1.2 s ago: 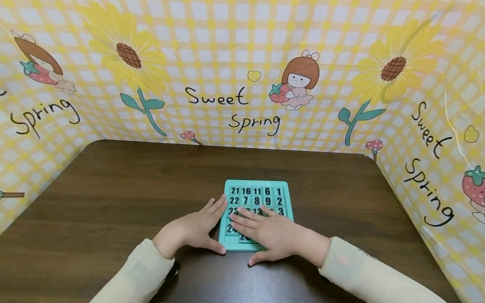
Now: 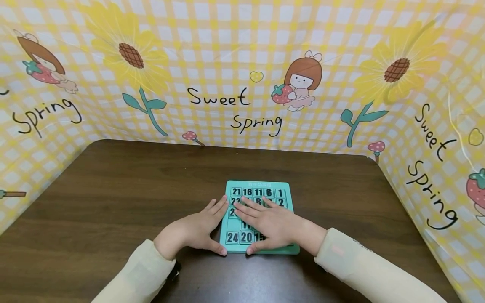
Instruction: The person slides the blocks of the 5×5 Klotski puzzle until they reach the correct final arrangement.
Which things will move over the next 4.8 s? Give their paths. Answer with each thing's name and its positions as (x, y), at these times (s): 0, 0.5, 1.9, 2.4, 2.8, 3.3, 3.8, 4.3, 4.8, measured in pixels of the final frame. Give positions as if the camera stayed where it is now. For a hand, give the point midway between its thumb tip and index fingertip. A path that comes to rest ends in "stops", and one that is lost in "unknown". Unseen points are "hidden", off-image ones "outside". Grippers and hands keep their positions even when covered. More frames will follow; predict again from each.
teal number tile 22: (236, 202) (236, 202) (235, 205) (234, 213) stops
teal number tile 21: (236, 192) (236, 192) (236, 192) (236, 192) (237, 192) (236, 193) (236, 202) stops
teal number tile 16: (247, 192) (247, 192) (247, 192) (247, 192) (247, 192) (247, 192) (247, 192) (246, 192) (237, 192)

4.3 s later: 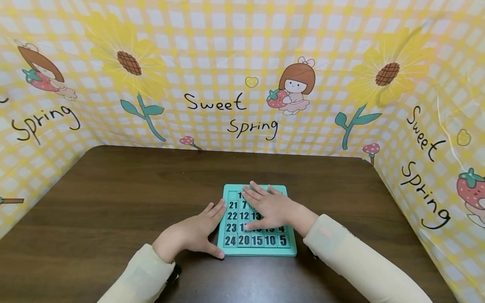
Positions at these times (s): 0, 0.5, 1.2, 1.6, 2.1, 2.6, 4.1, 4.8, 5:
teal number tile 1: (277, 196) (277, 196) (277, 196) (277, 196) (277, 196) (277, 196) (277, 196) (267, 196) (266, 196)

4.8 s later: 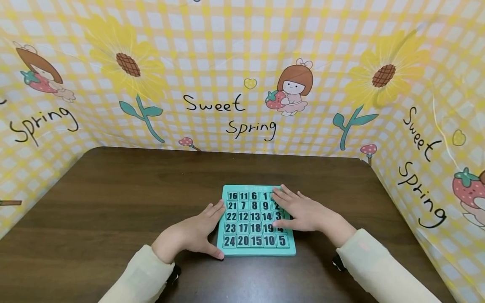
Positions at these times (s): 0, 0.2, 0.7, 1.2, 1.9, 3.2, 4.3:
teal number tile 3: (278, 216) (278, 216) (278, 216) (278, 216) (279, 216) (277, 206) (277, 206)
teal number tile 4: (280, 228) (280, 228) (280, 228) (280, 228) (280, 228) (280, 228) (278, 217)
right hand: (264, 208) (270, 215) (273, 218) unknown

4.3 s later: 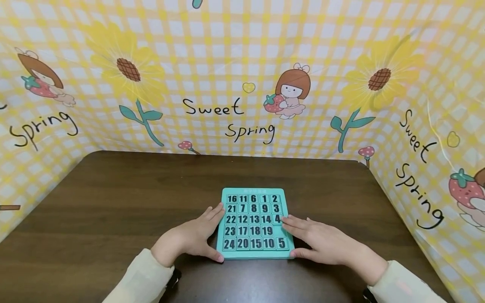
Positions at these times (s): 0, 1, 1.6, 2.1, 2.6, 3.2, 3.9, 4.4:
teal number tile 5: (281, 243) (282, 243) (280, 230) stops
teal number tile 15: (255, 244) (255, 244) (255, 244) (255, 244) (255, 244) (255, 244) (260, 244) (269, 244)
right hand: (276, 237) (284, 265) (278, 252) (265, 261) (274, 263) (267, 261) (259, 264) (268, 263)

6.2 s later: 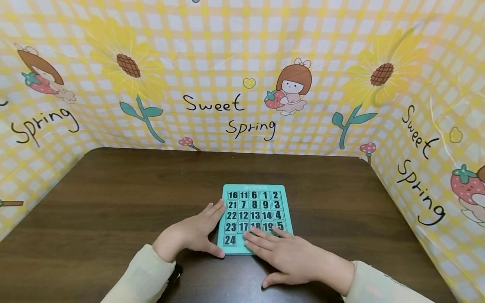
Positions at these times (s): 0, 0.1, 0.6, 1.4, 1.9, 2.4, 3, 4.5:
teal number tile 24: (230, 240) (230, 240) (230, 240) (243, 240) stops
teal number tile 23: (231, 227) (231, 227) (231, 227) (231, 227) (231, 228) (230, 234) (230, 240) (230, 240)
teal number tile 22: (232, 215) (232, 215) (232, 215) (232, 215) (232, 215) (232, 215) (232, 216) (231, 227)

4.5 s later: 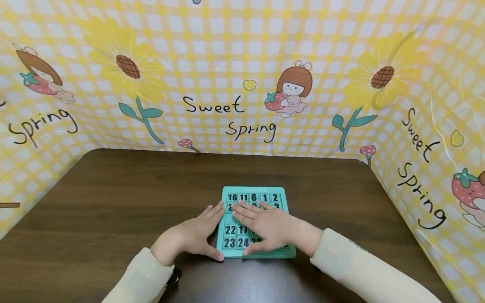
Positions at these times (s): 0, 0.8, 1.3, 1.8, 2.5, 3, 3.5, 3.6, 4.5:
teal number tile 21: (232, 208) (231, 214) stops
teal number tile 16: (233, 198) (233, 198) (233, 198) (233, 199) (232, 208) stops
teal number tile 11: (243, 198) (243, 198) (243, 198) hidden hidden hidden hidden (233, 198) (233, 197)

